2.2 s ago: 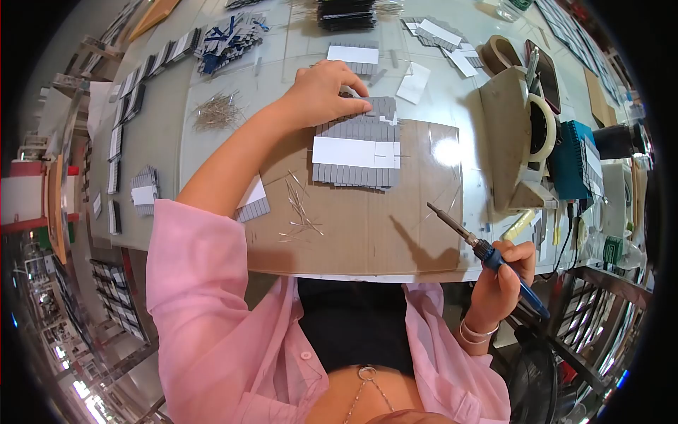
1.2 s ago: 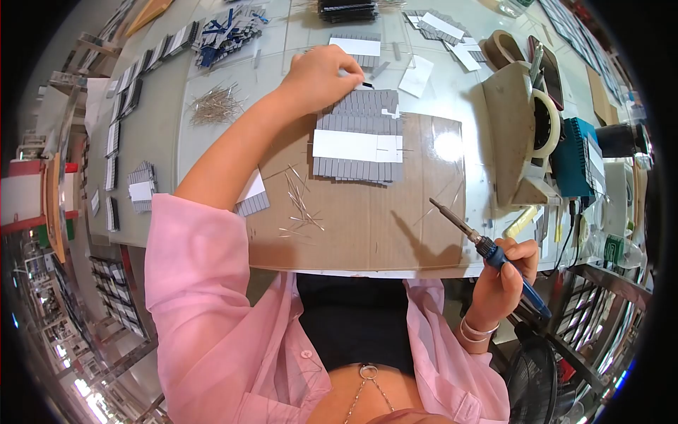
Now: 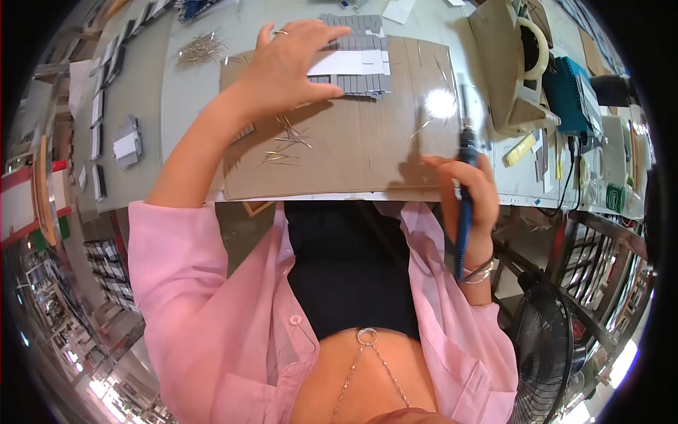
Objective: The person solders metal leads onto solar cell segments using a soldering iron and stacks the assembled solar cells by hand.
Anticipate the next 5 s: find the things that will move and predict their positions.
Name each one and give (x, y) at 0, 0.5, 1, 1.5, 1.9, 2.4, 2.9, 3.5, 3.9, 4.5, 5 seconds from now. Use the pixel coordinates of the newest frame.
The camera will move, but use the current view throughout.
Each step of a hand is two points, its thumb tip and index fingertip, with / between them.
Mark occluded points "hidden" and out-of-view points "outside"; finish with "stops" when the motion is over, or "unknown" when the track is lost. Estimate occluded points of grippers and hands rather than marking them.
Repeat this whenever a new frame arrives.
blue soldering iron: (467, 155) (419, 158) (451, 156) (492, 167) (529, 201) (538, 203) (542, 204) (532, 208) (538, 207) (452, 149) (467, 170)
solar cell with white strip: (344, 63) (334, 65) (334, 66) (341, 37) (445, 56) (455, 66) (444, 60) (427, 3) (441, 4) stops
left hand: (329, 90)/(347, 34) (331, 90)/(353, 24) (330, 93)/(351, 29) (351, 63)/outside outside (425, 57)/(464, 37) (422, 41)/(460, 20) outside outside (339, 95)/(354, 38) (332, 91)/(347, 24)
right hand: (445, 171)/(443, 169) (400, 185)/(393, 169) (428, 177)/(427, 166) (463, 186)/(471, 176) (500, 211)/(511, 208) (511, 214)/(524, 212) (523, 215)/(525, 212) (505, 223)/(526, 207) (510, 223)/(520, 214) (429, 173)/(426, 159) (442, 181)/(443, 173)

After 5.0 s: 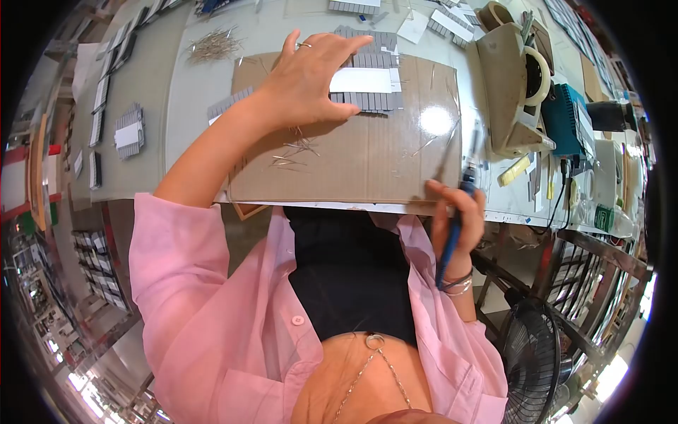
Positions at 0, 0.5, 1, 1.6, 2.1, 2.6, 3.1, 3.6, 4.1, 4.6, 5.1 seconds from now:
blue soldering iron: (467, 188) (488, 190) (490, 190) (490, 190) (495, 196) (514, 210) (506, 203) (496, 206) (490, 201) stops
solar cell with white strip: (359, 81) (360, 88) (359, 90) (358, 91) (362, 83) (448, 1) (450, 13) stops
left hand: (346, 103)/(368, 40) (347, 111)/(373, 45) (346, 116)/(368, 49) (347, 120)/(367, 53) (362, 116)/(376, 39) (454, 27)/outside (362, 54)/(363, 46) (349, 119)/(372, 63) (341, 122)/(341, 94) (336, 111)/(327, 110) (330, 117)/(322, 119)
right hand: (443, 196)/(445, 189) (464, 194)/(468, 191) (465, 197)/(469, 193) (467, 198)/(470, 194) (473, 201)/(478, 198) (493, 212)/(500, 210) (482, 211)/(489, 208) (472, 211)/(477, 210) (465, 208)/(470, 208) (467, 202)/(469, 207) (469, 202)/(470, 203)

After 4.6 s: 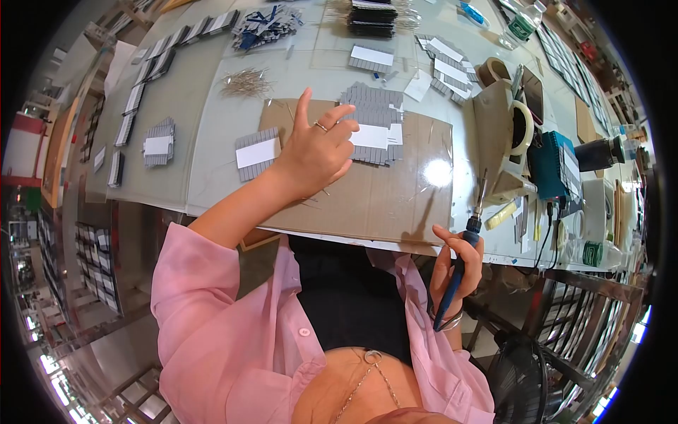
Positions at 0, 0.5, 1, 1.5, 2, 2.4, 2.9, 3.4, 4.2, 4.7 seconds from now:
blue soldering iron: (470, 236) (471, 234) (469, 234) (467, 231) (469, 237) (459, 222) (443, 196) (450, 210) (446, 224) (474, 239)
solar cell with white strip: (363, 136) (363, 136) (363, 136) (363, 136) (365, 135) (361, 136) (374, 206) (373, 206) (373, 209) (376, 211)
left hand: (346, 158)/(339, 156) (340, 162)/(334, 163) (280, 98)/(275, 98) (325, 140)/(326, 119) (356, 162)/(377, 114) (358, 164)/(374, 106) (363, 234)/(398, 180) (371, 249)/(385, 222) (380, 254)/(391, 223) (380, 258)/(393, 224)
right hand: (450, 239)/(452, 243) (453, 240)/(453, 240) (450, 238)/(450, 240) (447, 235)/(447, 236) (449, 241)/(450, 240) (438, 235)/(438, 228) (423, 218)/(425, 197) (432, 226)/(432, 210) (426, 237)/(429, 225) (454, 266)/(482, 233)

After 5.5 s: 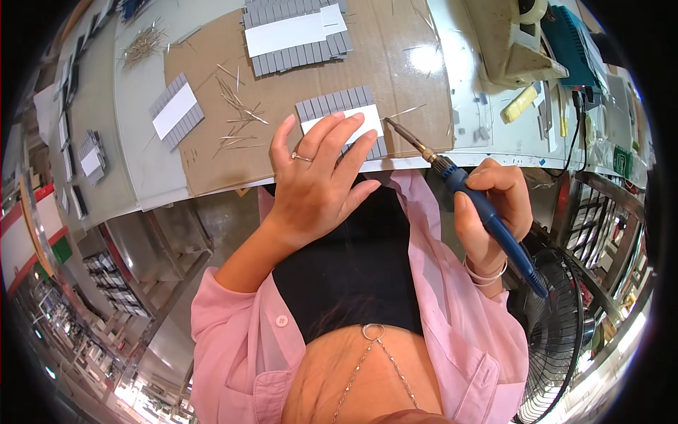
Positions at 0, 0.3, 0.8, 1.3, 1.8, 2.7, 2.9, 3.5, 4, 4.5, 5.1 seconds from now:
blue soldering iron: (453, 177) (456, 175) (463, 172) (476, 178) (459, 143) (521, 158) (521, 147) (517, 144) (546, 166) (575, 198) (574, 160)
solar cell with white strip: (340, 124) (340, 124) (341, 127) (341, 127) (341, 127) (280, 93) (292, 100) (309, 96) outside outside outside
left hand: (367, 183)/(370, 139) (365, 183)/(370, 139) (364, 189)/(371, 154) (266, 177)/(250, 151) (293, 178)/(274, 146) (244, 88)/(260, 80) (251, 91)/(269, 85) (272, 93)/(287, 83) outside outside unknown
right hand: (456, 195)/(471, 183) (459, 192)/(475, 182) (475, 180)/(487, 177) (492, 192)/(504, 183) (453, 186)/(481, 136) (537, 197)/(528, 146) (534, 187)/(526, 143) (516, 180)/(522, 142) (541, 194)/(544, 161) (566, 220)/(573, 192) (570, 183)/(572, 159)

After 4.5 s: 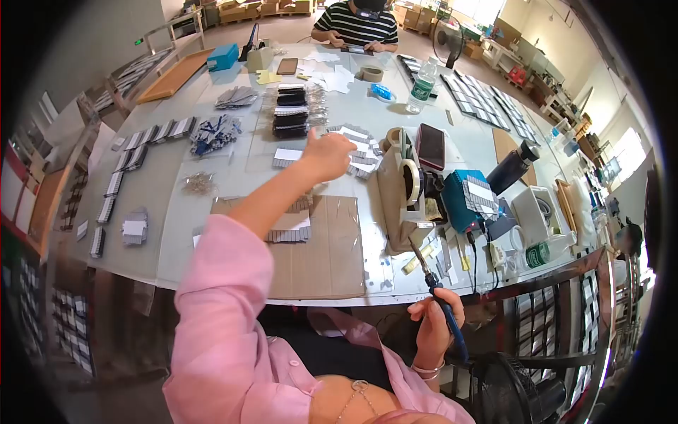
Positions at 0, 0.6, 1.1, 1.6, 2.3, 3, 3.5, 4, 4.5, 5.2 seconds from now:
blue soldering iron: (436, 289) (433, 270) (429, 268) (400, 270) (369, 265) (389, 268) (412, 281) (389, 269) (391, 276) (386, 271)
solar cell with white strip: (288, 224) (288, 224) (288, 224) (280, 223) (288, 222) (291, 183) (344, 159) (349, 162) stops
solar cell with white strip: hidden hidden hidden hidden hidden (287, 220) (287, 220) (287, 220) (287, 216) (282, 194)
right hand: (433, 304)/(435, 287) (433, 284)/(432, 270) (429, 282)/(429, 267) (399, 287)/(400, 271) (367, 281)/(368, 265) (384, 283)/(386, 269) (407, 296)/(412, 282) (387, 286)/(389, 270) (388, 291)/(390, 275) (382, 287)/(383, 273)

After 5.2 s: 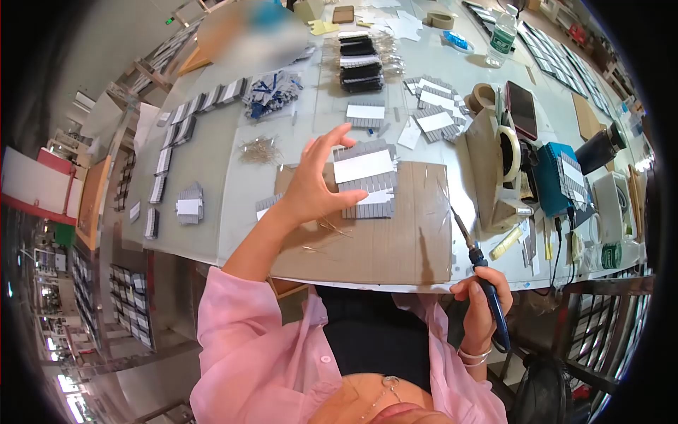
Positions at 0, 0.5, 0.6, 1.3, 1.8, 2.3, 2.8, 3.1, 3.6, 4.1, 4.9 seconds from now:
blue soldering iron: (480, 266) (479, 270) (480, 271) (477, 268) (481, 259) (457, 226) (443, 243) (451, 258) (445, 257) (443, 257) (452, 293)
solar cell with white strip: (363, 166) (322, 128) (320, 128) (318, 140) (369, 240) (381, 255) stops
left hand: (366, 198)/(349, 130) (283, 127)/(339, 120) (283, 127)/(337, 121) (281, 137)/(335, 130) (368, 274)/(372, 212) (375, 282)/(384, 247) (395, 289)/(402, 263) stops
right hand: (474, 285)/(476, 269) (472, 288)/(474, 273) (472, 289)/(474, 273) (471, 286)/(472, 271) (473, 278)/(476, 261) (446, 244)/(441, 229) (435, 261)/(429, 247) (431, 275)/(434, 259) (429, 273)/(429, 258) (424, 273)/(427, 258) (455, 306)/(465, 296)

